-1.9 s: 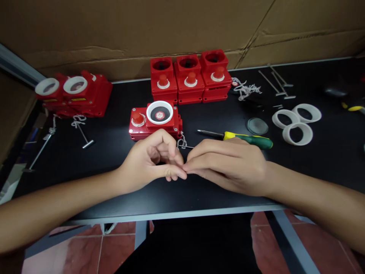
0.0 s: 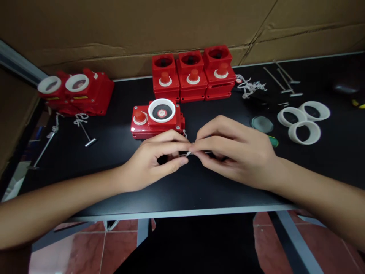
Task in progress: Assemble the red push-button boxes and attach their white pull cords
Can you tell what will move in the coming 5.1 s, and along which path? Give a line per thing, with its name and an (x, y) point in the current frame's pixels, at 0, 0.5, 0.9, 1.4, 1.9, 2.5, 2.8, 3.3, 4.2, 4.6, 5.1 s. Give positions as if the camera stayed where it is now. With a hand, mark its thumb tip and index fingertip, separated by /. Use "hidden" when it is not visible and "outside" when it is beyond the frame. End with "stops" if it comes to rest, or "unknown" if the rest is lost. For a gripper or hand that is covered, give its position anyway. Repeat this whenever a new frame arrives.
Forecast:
white pull cord: (188, 151) (190, 153) (191, 153) (190, 156) (192, 152) (187, 150) (189, 155) (189, 160) (189, 157) (185, 150) (184, 149)
left hand: (188, 160)/(199, 158) (188, 160)/(197, 161) (189, 162)/(189, 154) (188, 165)/(187, 165) (188, 163)/(191, 163) (186, 156)/(193, 156) (187, 160)/(191, 162) (189, 166)/(192, 169) (189, 162)/(189, 164) (188, 157)/(185, 161) (187, 156)/(186, 159)
right hand: (199, 148)/(192, 152) (200, 149)/(200, 155) (203, 145)/(197, 150) (202, 143)/(194, 148) (200, 137)/(199, 140) (192, 159)/(191, 161) (196, 160)/(197, 163) (195, 160)/(195, 168) (196, 153)/(194, 161) (193, 156)/(189, 160) (192, 151)/(191, 157)

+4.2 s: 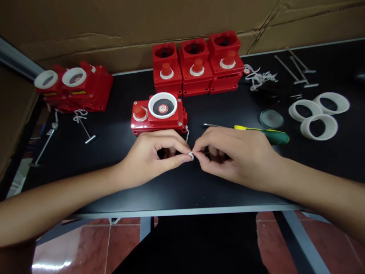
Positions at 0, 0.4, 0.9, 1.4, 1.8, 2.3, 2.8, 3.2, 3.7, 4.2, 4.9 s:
white pull cord: (191, 155) (187, 147) (187, 146) (188, 148) stops
left hand: (192, 159)/(191, 162) (190, 154)/(187, 159) (189, 153)/(188, 157) (187, 154)/(191, 151) (189, 154)/(187, 155) (192, 155)/(188, 156) (203, 159)/(188, 157) (199, 158)/(187, 156) (202, 154)/(186, 155) (199, 165)/(188, 155) (192, 161)/(187, 156)
right hand: (199, 150)/(197, 158) (196, 154)/(192, 157) (195, 148)/(193, 154) (195, 147)/(194, 158) (192, 150)/(193, 153) (193, 154)/(196, 158) (189, 153)/(198, 158) (198, 146)/(198, 152) stops

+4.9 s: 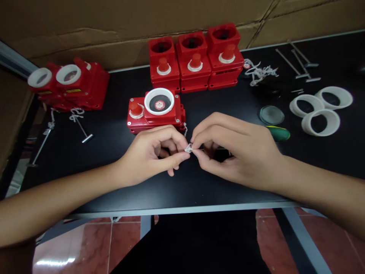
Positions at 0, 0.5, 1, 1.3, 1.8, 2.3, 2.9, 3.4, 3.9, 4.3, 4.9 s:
white pull cord: (188, 148) (189, 149) (188, 149) (188, 150) (188, 150) (187, 152) (188, 155) (187, 156) (187, 157) (186, 155) (186, 153)
left hand: (191, 159)/(186, 154) (189, 157)/(186, 153) (190, 158)/(186, 150) (187, 157)/(183, 152) (189, 157)/(183, 152) (191, 160)/(183, 152) (192, 160)/(184, 149) (192, 160)/(186, 149) (191, 160)/(187, 147) (192, 157)/(187, 147) (189, 155)/(186, 143)
right hand: (197, 147)/(196, 154) (196, 147)/(196, 154) (196, 150)/(198, 158) (193, 153)/(197, 156) (194, 151)/(193, 152) (193, 152)/(189, 154) (195, 154)/(188, 159) (193, 155)/(188, 159) (194, 153)/(189, 160) stops

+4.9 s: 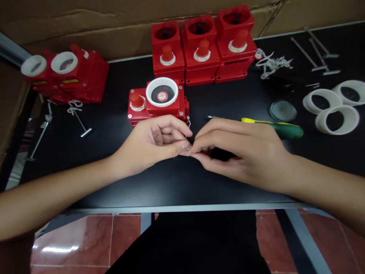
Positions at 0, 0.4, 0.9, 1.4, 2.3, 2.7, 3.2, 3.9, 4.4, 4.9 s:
white pull cord: (189, 150) (191, 149) (191, 147) stops
left hand: (192, 151)/(190, 139) (195, 157)/(188, 139) (203, 160)/(193, 147) (199, 151)/(191, 149) (200, 154)/(191, 151) (195, 161)/(192, 143) (194, 157)/(190, 153) (191, 153)/(190, 152) (191, 154)/(188, 152) (192, 154)/(186, 154)
right hand: (196, 150)/(194, 158) (199, 147)/(196, 157) (198, 149)/(198, 156) (205, 145)/(203, 153) (203, 147)/(208, 153) (199, 148)/(205, 150) (189, 157)/(207, 150) (195, 157)/(190, 150) (192, 150)/(203, 147) (191, 149)/(212, 140)

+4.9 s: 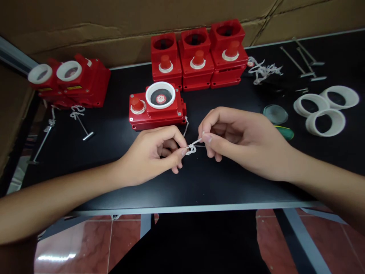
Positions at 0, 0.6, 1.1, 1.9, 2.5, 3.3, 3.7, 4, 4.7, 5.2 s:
left hand: (190, 156)/(184, 156) (191, 156)/(186, 154) (191, 157)/(185, 156) (202, 149)/(185, 154) (197, 147)/(180, 154) (198, 153)/(180, 158) (192, 156)/(179, 160) (192, 157)/(180, 160) (187, 154)/(176, 160) (185, 158)/(175, 148)
right hand: (188, 151)/(208, 143) (188, 162)/(191, 136) (186, 161)/(188, 135) (196, 155)/(197, 153) (187, 156)/(190, 150) (199, 147)/(198, 155) (202, 151)/(201, 158) (206, 151)/(204, 159) (212, 148)/(213, 160) (205, 145)/(205, 150)

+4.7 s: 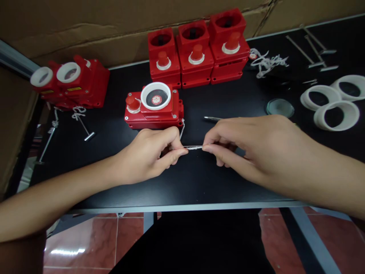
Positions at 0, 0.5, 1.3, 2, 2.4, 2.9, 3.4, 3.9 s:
red push-button box with white ring: (153, 107) (153, 107) (123, 111) (117, 86) (111, 78) (111, 78) (107, 73) (103, 75)
white pull cord: (191, 148) (185, 149) (162, 141) (146, 135) (160, 132) (136, 138) (125, 142) (92, 104)
small metal T-shaped hammer: (197, 145) (197, 145) (179, 141) (166, 138) (176, 137) (156, 145) (139, 144) (155, 137)
left hand: (186, 153)/(175, 159) (183, 156)/(173, 146) (105, 112)/(120, 104) (114, 99)/(118, 83) (138, 114)/(148, 113) (135, 114)/(139, 107) (137, 113)/(140, 91) (145, 121)/(151, 120)
right hand: (212, 146)/(212, 158) (205, 143)/(205, 148) (147, 129)/(149, 132) (180, 144)/(179, 143) (189, 139)/(186, 141) (170, 152)/(163, 148) (169, 166)/(155, 159) (167, 167)/(153, 152)

